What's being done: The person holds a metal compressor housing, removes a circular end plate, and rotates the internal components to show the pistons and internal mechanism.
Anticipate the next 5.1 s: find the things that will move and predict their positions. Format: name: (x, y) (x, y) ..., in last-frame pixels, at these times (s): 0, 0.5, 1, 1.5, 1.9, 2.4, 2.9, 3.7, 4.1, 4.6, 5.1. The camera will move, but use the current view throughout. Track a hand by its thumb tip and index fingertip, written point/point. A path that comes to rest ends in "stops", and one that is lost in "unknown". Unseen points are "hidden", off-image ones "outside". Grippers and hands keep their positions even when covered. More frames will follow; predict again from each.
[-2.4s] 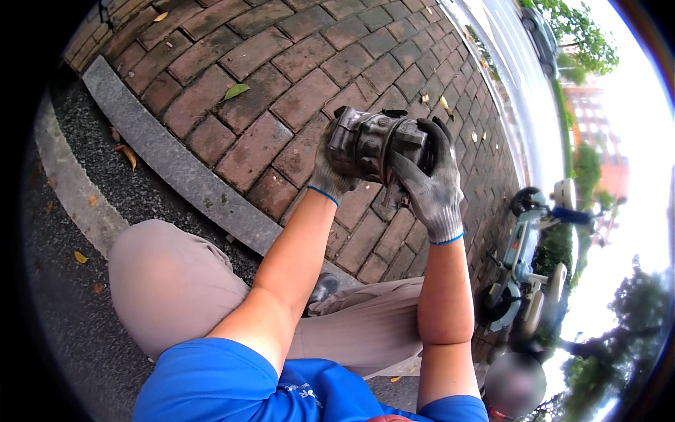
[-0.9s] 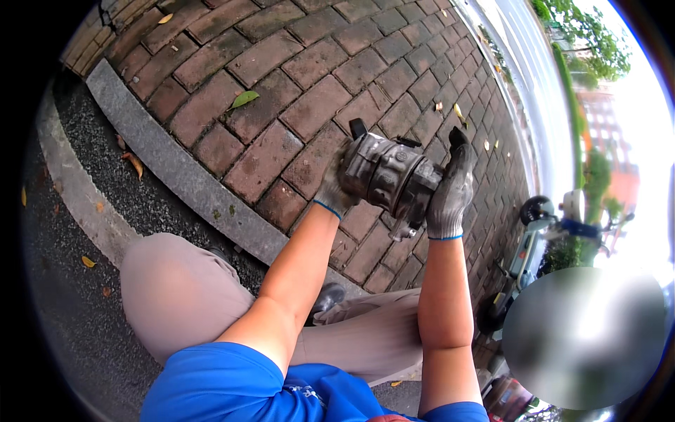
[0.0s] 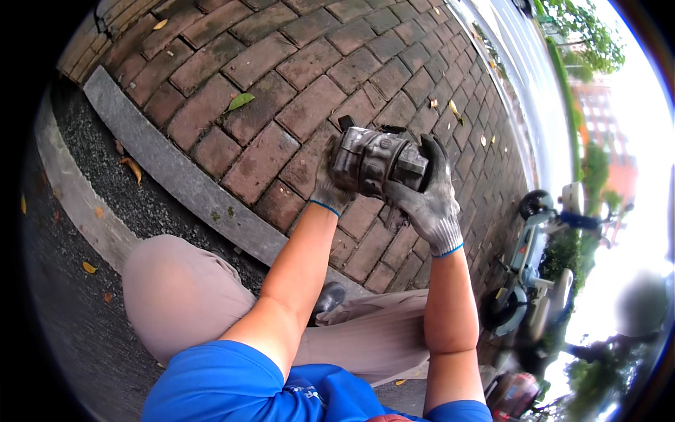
metal compressor housing: (367, 161) (336, 151) (284, 140) (328, 147) (388, 165) (418, 174) (420, 174) (422, 172) (413, 176) (409, 176) (388, 175)
circular metal end plate: (411, 169) (445, 164) (335, 186) (350, 203) stops
left hand: (325, 138)/(359, 128) (345, 143)/(342, 135) (250, 135)/(279, 118) (349, 148)/(339, 119) (332, 122)/(372, 120) (372, 126)/(396, 124) (383, 130)/(397, 130) (386, 120)/(410, 129) (381, 133)/(408, 133) (375, 134)/(402, 131) (401, 170)/(401, 157)
right hand: (390, 187)/(428, 137) (474, 166)/(450, 144) (354, 181)/(342, 173) (371, 170)/(390, 112) (385, 207)/(433, 146) (425, 212)/(459, 156) (444, 202)/(449, 157) (453, 179)/(443, 158) (447, 174)/(433, 160) (441, 174)/(427, 162) (471, 170)/(443, 161)

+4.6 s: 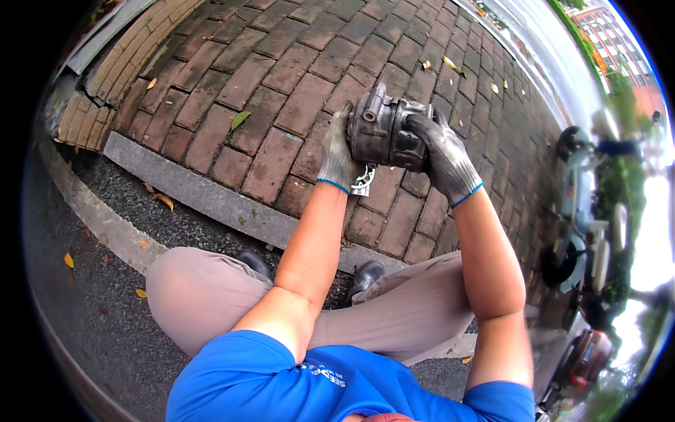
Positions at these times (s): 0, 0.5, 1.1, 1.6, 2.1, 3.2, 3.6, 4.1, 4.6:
metal compressor housing: (389, 131) (370, 137) (332, 125) (349, 130) (382, 109) (371, 121) (374, 120) (373, 119) (380, 116)
left hand: (343, 103)/(373, 93) (379, 127)/(378, 117) (314, 119)/(339, 104) (327, 105)/(364, 95) (327, 84)/(359, 86) (304, 89)/(343, 71) (314, 91)/(348, 72) (312, 86)/(356, 72) (316, 85)/(361, 73)
right hand: (412, 116)/(403, 111) (432, 98)/(417, 105) (398, 132)/(421, 95) (367, 182)/(382, 80) (394, 132)/(417, 83) (402, 125)/(414, 84) (402, 119)/(415, 86) (400, 114)/(421, 81) (409, 117)/(428, 82)

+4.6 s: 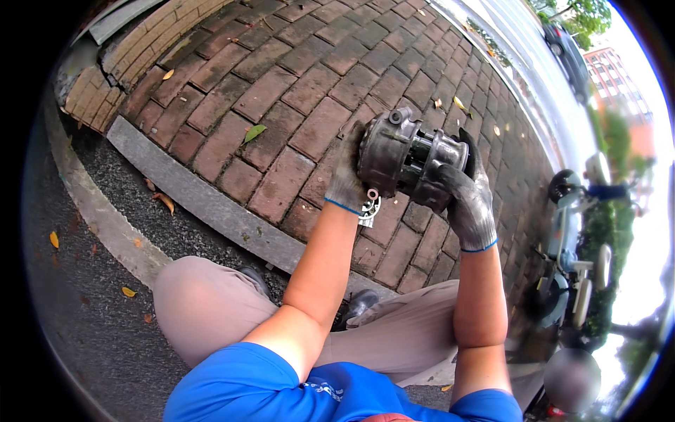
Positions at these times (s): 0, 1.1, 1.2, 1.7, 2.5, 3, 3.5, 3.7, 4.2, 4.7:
metal compressor housing: (410, 160) (406, 162) (407, 162) (406, 160) (410, 161) (404, 162) (396, 161) (393, 161) (386, 156) (385, 165)
left hand: (355, 119)/(395, 114) (350, 119)/(387, 110) (348, 120)/(385, 110) (354, 120)/(390, 116) (360, 120)/(396, 117) (352, 122)/(390, 118) (339, 125)/(375, 118) (337, 122)/(375, 113) stops
right hand: (441, 168)/(456, 134) (439, 172)/(453, 136) (437, 172)/(452, 136) (445, 160)/(448, 135) (450, 155)/(452, 136) (434, 169)/(448, 137) (419, 174)/(441, 135) (417, 173)/(441, 134) (402, 191)/(430, 140) (423, 163)/(411, 147)

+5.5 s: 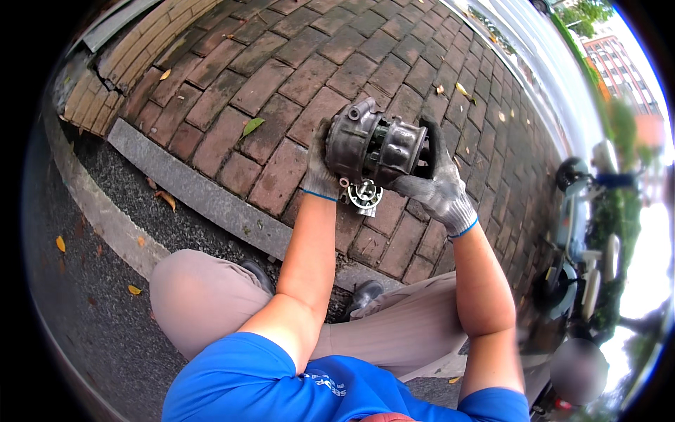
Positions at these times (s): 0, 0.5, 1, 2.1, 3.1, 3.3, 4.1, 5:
metal compressor housing: (376, 148) (373, 147) (375, 147) (371, 148) (378, 143) (374, 143) (385, 142) (380, 122)
left hand: (320, 114)/(365, 103) (316, 112)/(356, 104) (322, 122)/(358, 108) (318, 117)/(356, 102) (334, 116)/(362, 108) (326, 125)/(360, 110) (328, 115)/(366, 113) (308, 99)/(325, 87)
right hand: (391, 183)/(422, 125) (400, 170)/(421, 121) (389, 199)/(425, 121) (375, 202)/(423, 122) (390, 183)/(421, 115) (384, 185)/(418, 118) (404, 173)/(423, 117) (399, 151)/(410, 100)

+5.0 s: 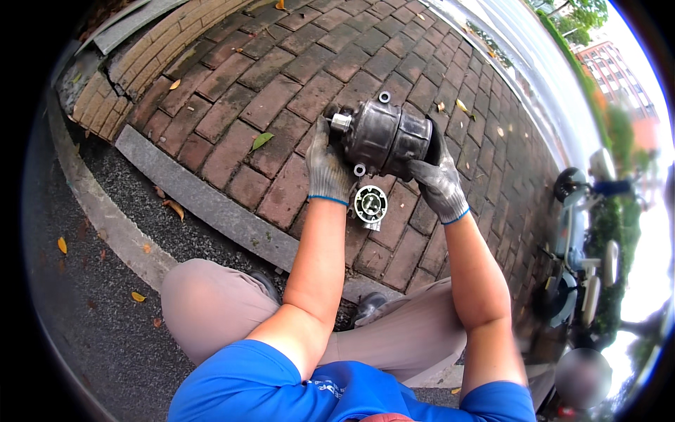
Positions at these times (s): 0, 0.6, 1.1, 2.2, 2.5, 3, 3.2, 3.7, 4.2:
metal compressor housing: (388, 139) (390, 140) (393, 139) (381, 145) (384, 143) (419, 129) (424, 122) (406, 126) (399, 122)
left hand: (320, 116)/(336, 105) (323, 112)/(337, 107) (325, 110)/(343, 109) (323, 128)/(357, 124) (321, 133)/(358, 127) (357, 107)/(384, 114) (367, 90)/(380, 96) (403, 133)/(384, 100) (360, 124)/(388, 88)
right hand: (407, 167)/(415, 118) (410, 168)/(417, 123) (415, 166)/(423, 120) (412, 150)/(431, 124) (439, 154)/(449, 116) (431, 169)/(451, 113) (446, 156)/(457, 110) (421, 141)/(433, 124) (492, 118)/(478, 112)

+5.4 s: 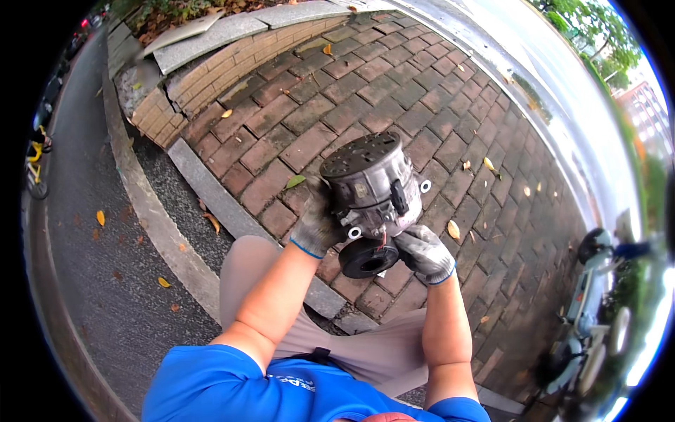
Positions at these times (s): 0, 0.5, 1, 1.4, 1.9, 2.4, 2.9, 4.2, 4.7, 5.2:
metal compressor housing: (371, 186) (376, 190) (370, 182) (372, 180) (351, 186) (355, 185) (375, 193) (376, 228) (407, 206) (390, 203)
left hand: (308, 180)/(367, 161) (335, 191)/(364, 172) (319, 182)/(364, 163) (325, 180)/(360, 165) (286, 181)/(335, 167) (290, 185)/(342, 169) (331, 209)/(359, 175) (360, 187)/(377, 202) (355, 176)/(376, 185) (349, 185)/(372, 186)
right hand: (397, 236)/(386, 236) (392, 238)/(391, 226) (397, 235)/(388, 233) (395, 233)/(394, 225) (382, 236)/(377, 247) (382, 240)/(395, 244) (434, 197)/(412, 187) (407, 209)/(388, 211) (450, 205)/(423, 190) (428, 206)/(412, 193)

